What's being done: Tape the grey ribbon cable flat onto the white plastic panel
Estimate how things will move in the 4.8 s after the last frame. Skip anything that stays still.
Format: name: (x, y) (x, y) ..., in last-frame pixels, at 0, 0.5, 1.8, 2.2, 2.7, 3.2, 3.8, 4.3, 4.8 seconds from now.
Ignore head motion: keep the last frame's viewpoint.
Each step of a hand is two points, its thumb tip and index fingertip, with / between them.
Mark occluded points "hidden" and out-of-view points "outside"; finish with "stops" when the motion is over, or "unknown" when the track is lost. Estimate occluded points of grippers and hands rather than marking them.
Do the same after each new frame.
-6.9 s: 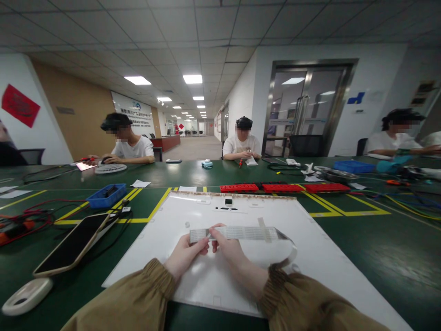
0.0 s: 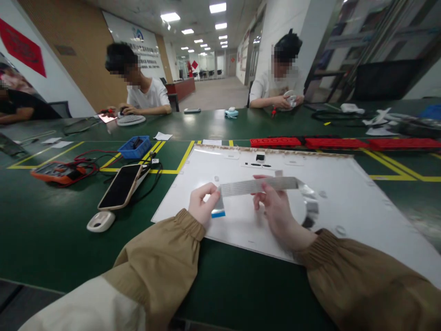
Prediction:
grey flat ribbon cable: (265, 185) (255, 181) (253, 185) (250, 192) (248, 193) (252, 192) (268, 199) (260, 224) (271, 227)
left hand: (221, 190)/(217, 201) (201, 182)/(207, 180) (214, 182)/(214, 178) (213, 183)/(213, 198) (209, 179)/(213, 192) (216, 185)/(216, 174) (231, 225)/(238, 213) unknown
right hand: (262, 182)/(256, 182) (275, 174)/(271, 181) (268, 179)/(264, 178) (272, 177)/(265, 176) (272, 178)/(263, 178) (274, 177)/(266, 177) (275, 178)/(266, 180) (267, 189)/(261, 197) (266, 187)/(259, 194)

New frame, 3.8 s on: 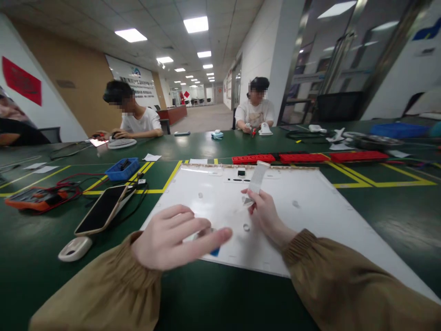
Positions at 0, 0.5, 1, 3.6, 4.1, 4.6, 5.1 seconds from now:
grey flat ribbon cable: (240, 210) (237, 236) (240, 235) (213, 206) (208, 208) (214, 206) (213, 205)
right hand: (248, 191)/(243, 193) (241, 200)/(237, 209) (240, 199)/(237, 206) (231, 212)/(222, 209) (233, 214)/(223, 208) (237, 209)/(228, 207) (234, 210)/(225, 206)

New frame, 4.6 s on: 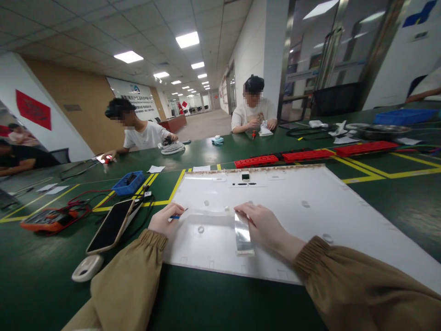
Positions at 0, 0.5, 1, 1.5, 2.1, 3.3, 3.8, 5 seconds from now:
left hand: (180, 216)/(184, 217) (181, 215)/(186, 215) (187, 216)/(191, 212) (184, 211)/(190, 207) (185, 215)/(192, 205) (187, 216)/(195, 212) stops
right hand: (244, 215)/(235, 213) (241, 216)/(232, 213) (242, 217)/(232, 217) (234, 223)/(233, 216) (236, 225)/(232, 214) (236, 227)/(234, 231) (235, 229)/(233, 232) (224, 210)/(224, 214)

